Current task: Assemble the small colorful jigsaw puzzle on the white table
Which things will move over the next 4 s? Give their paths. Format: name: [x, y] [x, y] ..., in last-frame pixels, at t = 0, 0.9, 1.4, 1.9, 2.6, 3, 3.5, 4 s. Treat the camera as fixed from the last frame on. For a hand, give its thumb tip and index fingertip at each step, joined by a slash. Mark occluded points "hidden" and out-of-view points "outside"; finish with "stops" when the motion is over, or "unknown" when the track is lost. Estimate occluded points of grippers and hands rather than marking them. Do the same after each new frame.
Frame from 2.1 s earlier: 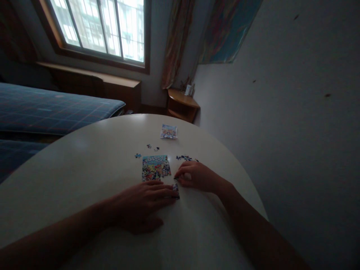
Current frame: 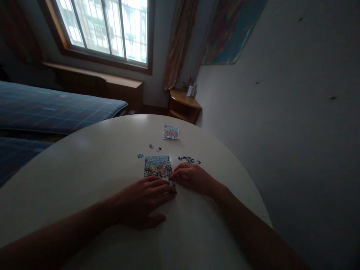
black puzzle edge piece: hidden [195, 166] [195, 166] [193, 172] [157, 196] [161, 194] stops
left hand: [165, 220]/[178, 198] [164, 219]/[179, 197] [161, 217]/[178, 192] [147, 189]/[163, 172] [149, 192]/[164, 174] [153, 191]/[164, 180] [155, 188]/[164, 183] [155, 186]/[164, 182]
right hand: [175, 179]/[171, 180] [195, 166]/[193, 162] [198, 169]/[195, 165] [193, 172]/[192, 172] [159, 193]/[162, 193] [180, 173]/[180, 172] [203, 160]/[201, 160] [198, 168]/[198, 167]

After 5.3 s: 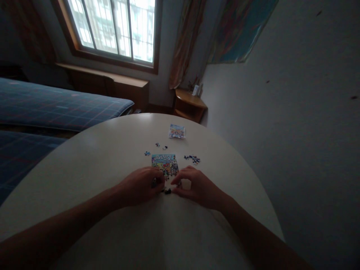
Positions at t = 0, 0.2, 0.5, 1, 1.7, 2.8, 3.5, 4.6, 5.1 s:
black puzzle edge piece: [168, 192] [167, 192] [167, 192] [167, 192] [160, 192] [164, 193] [169, 192] stops
dark patterned puzzle piece: [196, 161] [196, 161] [196, 161] [196, 161] [196, 161] [196, 161] [196, 161] [200, 169] [200, 171]
left hand: [161, 185]/[160, 189] [158, 187]/[158, 191] [158, 187]/[158, 190] [150, 190]/[152, 189] [152, 193]/[152, 193] [153, 198]/[157, 199] [156, 202]/[164, 200] [158, 209]/[169, 202] [158, 212]/[169, 200]
right hand: [173, 192]/[172, 186] [170, 196]/[168, 190] [169, 196]/[169, 192] [168, 197]/[165, 190] [166, 198]/[162, 195] [169, 196]/[164, 197] [197, 159]/[193, 154] [202, 172]/[198, 172] [201, 171]/[200, 170]

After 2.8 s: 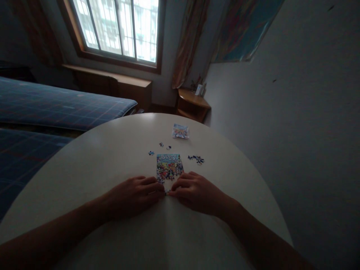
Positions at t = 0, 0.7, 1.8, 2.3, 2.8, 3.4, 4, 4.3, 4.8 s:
dark patterned puzzle piece: [200, 162] [200, 162] [205, 170] [205, 171] [184, 184] [177, 188] [177, 188] [177, 188] [182, 186]
left hand: [158, 198]/[162, 199] [161, 202]/[169, 200] [163, 209]/[174, 202] stops
right hand: [174, 197]/[169, 197] [202, 159]/[197, 154] [206, 172]/[203, 172] [205, 172]/[205, 170] [183, 184]/[185, 184] [178, 188]/[180, 189] [177, 187]/[180, 190] [178, 188]/[181, 190] [180, 185]/[185, 185]

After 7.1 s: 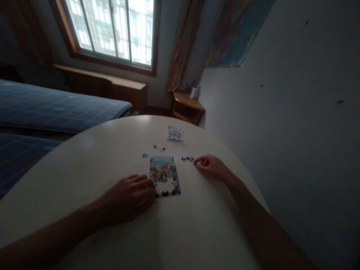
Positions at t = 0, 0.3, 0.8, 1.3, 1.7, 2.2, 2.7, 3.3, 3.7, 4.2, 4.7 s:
dark multicolored puzzle piece: [191, 159] [191, 159] [191, 159] [191, 160] [173, 175] [167, 177] [167, 178] hidden hidden hidden hidden
light blue puzzle piece: [145, 155] [145, 155] [145, 155] [145, 155] [145, 155] [145, 155] [145, 155] [145, 155] [140, 161] [132, 169] [135, 173]
left hand: [153, 198]/[155, 197] [152, 195]/[154, 196] [151, 194]/[153, 196] [152, 193]/[153, 195] [152, 197]/[163, 189] [153, 203]/[166, 188] [153, 204]/[165, 188] [150, 179]/[157, 167] [143, 167]/[145, 163] [133, 171]/[134, 168] [133, 172]/[134, 171]
right hand: [197, 166]/[194, 163] [200, 166]/[196, 164] [191, 162]/[191, 160] [191, 163]/[190, 159] [173, 174]/[172, 174] [169, 177]/[167, 178] [169, 178]/[166, 177] [168, 188]/[166, 181] stops

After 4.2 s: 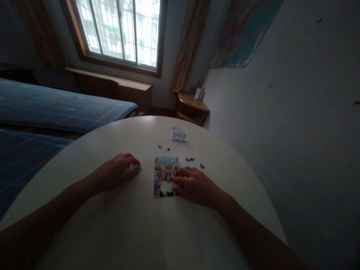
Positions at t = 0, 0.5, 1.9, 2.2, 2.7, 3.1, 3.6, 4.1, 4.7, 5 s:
light blue puzzle piece: [138, 169] [140, 173] [170, 189] [170, 190] [170, 189] [170, 189] [170, 189] [170, 189] [170, 189] hidden
blue and pink puzzle piece: [160, 146] [160, 146] [160, 146] [160, 146] [160, 146] [162, 147] [159, 147] [162, 159] [173, 175] [170, 177]
left hand: [139, 170]/[139, 168] [139, 172]/[139, 170] [160, 208]/[169, 205] [161, 208]/[168, 205] [161, 202]/[169, 202] [157, 151]/[161, 149] [157, 147]/[157, 147] [160, 159]/[160, 159] [172, 177]/[173, 174] [167, 202]/[169, 193]
right hand: [173, 188]/[170, 181] [173, 188]/[170, 181] [170, 186]/[167, 186] [170, 186]/[166, 185] [169, 187]/[167, 188] [169, 187]/[167, 186] [171, 186]/[168, 185] [174, 180]/[171, 178] [174, 174]/[174, 171] [171, 177]/[170, 179]

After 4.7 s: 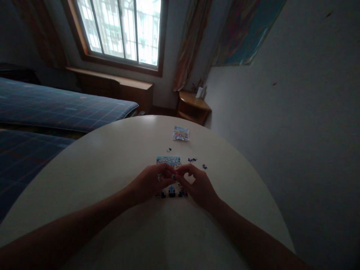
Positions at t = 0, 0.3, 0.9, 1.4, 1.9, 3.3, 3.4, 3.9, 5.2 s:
blue and pink puzzle piece: [174, 176] [172, 179] [169, 185] [170, 183] hidden hidden hidden hidden hidden
white and navy puzzle piece: [169, 150] [169, 150] [169, 150] [169, 150] [169, 150] [189, 161] [191, 162] [198, 174] [194, 179]
left hand: [174, 179]/[175, 175] [168, 204]/[171, 195] [180, 231]/[177, 216] [179, 230]/[176, 218] [177, 220]/[177, 212] [178, 218]/[176, 199] [177, 216]/[176, 200] [177, 216]/[180, 197] [175, 219]/[178, 193]
right hand: [176, 175]/[176, 172] [173, 178]/[171, 180] [168, 183]/[167, 182] [174, 188]/[170, 185] [174, 192]/[168, 186] [187, 159]/[183, 157] [192, 163]/[189, 160] [202, 177]/[200, 172] [197, 181]/[196, 180]

